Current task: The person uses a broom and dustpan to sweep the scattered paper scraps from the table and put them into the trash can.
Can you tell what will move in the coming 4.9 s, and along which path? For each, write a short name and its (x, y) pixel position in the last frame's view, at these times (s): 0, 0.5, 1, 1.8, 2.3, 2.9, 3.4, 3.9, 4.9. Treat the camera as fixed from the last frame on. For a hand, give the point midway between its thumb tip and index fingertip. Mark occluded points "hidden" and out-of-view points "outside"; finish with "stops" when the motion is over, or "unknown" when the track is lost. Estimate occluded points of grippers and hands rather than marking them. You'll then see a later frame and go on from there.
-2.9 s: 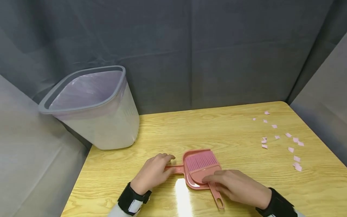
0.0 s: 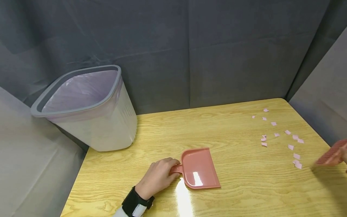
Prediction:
small pink hand broom: hidden (330, 162) (318, 159) (298, 155) (283, 155) (269, 156) (278, 155) (281, 157) (257, 158)
bunch of pink paper scraps: (297, 162) (297, 162) (297, 162) (287, 161) (273, 162) (259, 163) (254, 164) (254, 164) (248, 164)

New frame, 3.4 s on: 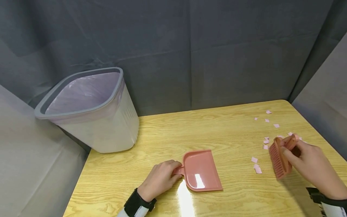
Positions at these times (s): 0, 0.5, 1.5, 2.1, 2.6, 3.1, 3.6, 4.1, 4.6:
small pink hand broom: (281, 157) (284, 159) (260, 160) (246, 163) (263, 155) (257, 160) (248, 162) (237, 164) (228, 165)
bunch of pink paper scraps: (256, 166) (256, 166) (251, 167) (237, 170) (235, 169) (235, 169) (235, 169) (230, 170) (219, 172)
right hand: (281, 145) (281, 147) (253, 148) (244, 154) (262, 148) (252, 151) (243, 155) (232, 155) (229, 157)

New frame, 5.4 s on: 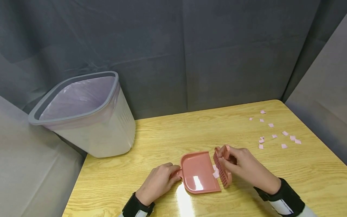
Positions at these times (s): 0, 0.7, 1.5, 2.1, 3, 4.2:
pink dustpan: (197, 173) (197, 173) (197, 173) (197, 173) (197, 173) (172, 145)
small pink hand broom: (223, 166) (228, 163) (224, 163) (228, 159) (227, 154) (231, 152)
bunch of pink paper scraps: (215, 172) (210, 174) (210, 174) (210, 174) (210, 174) (182, 147)
left hand: (183, 174) (183, 174) (183, 174) (183, 174) (183, 174) (158, 151)
right hand: (222, 159) (224, 155) (221, 156) (224, 153) (227, 145) (229, 143)

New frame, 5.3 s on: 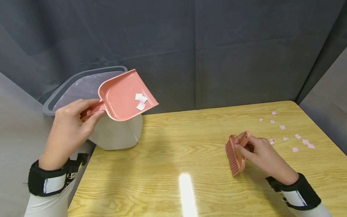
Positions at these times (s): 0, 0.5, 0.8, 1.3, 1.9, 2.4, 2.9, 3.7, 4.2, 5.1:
pink dustpan: hidden (86, 85) (75, 85) (69, 84) (70, 80) (77, 83) (72, 79) (142, 97) (184, 134) (200, 161)
bunch of pink paper scraps: hidden (105, 86) (95, 85) (93, 91) (95, 92) (101, 99) hidden hidden hidden hidden

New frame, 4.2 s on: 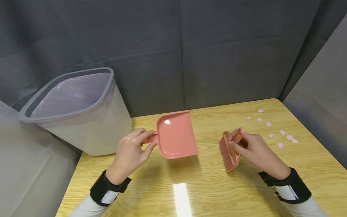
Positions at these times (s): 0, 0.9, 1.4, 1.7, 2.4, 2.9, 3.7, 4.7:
pink dustpan: (175, 136) (192, 162) stops
small pink hand broom: (230, 150) (231, 150) (231, 150) (231, 150) (265, 134) (306, 135) (289, 146) (257, 149)
bunch of pink paper scraps: (287, 141) (287, 141) (287, 141) (287, 141) (287, 141) (287, 141) (270, 142) (246, 144)
left hand: (157, 139) (179, 160) (179, 163) (179, 165) stops
right hand: (229, 142) (230, 142) (229, 142) (230, 142) (268, 129) (300, 128) (279, 134) (252, 141)

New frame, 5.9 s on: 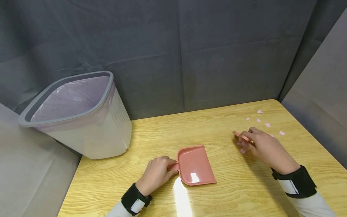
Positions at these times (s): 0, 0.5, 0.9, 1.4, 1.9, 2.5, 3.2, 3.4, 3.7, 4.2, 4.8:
small pink hand broom: (245, 142) (237, 151) (236, 151) (246, 151) (230, 157) (220, 159) (223, 157) (218, 160) (215, 163) (216, 156) (221, 159)
bunch of pink paper scraps: (242, 148) (232, 159) (225, 161) (225, 162) (223, 161) (212, 168) (212, 167) (212, 167) (209, 168) (205, 170) (205, 170)
right hand: (242, 143) (234, 150) (233, 145) (239, 143) (223, 151) (217, 149) (216, 151) (211, 154) (210, 156) (216, 148) (214, 153)

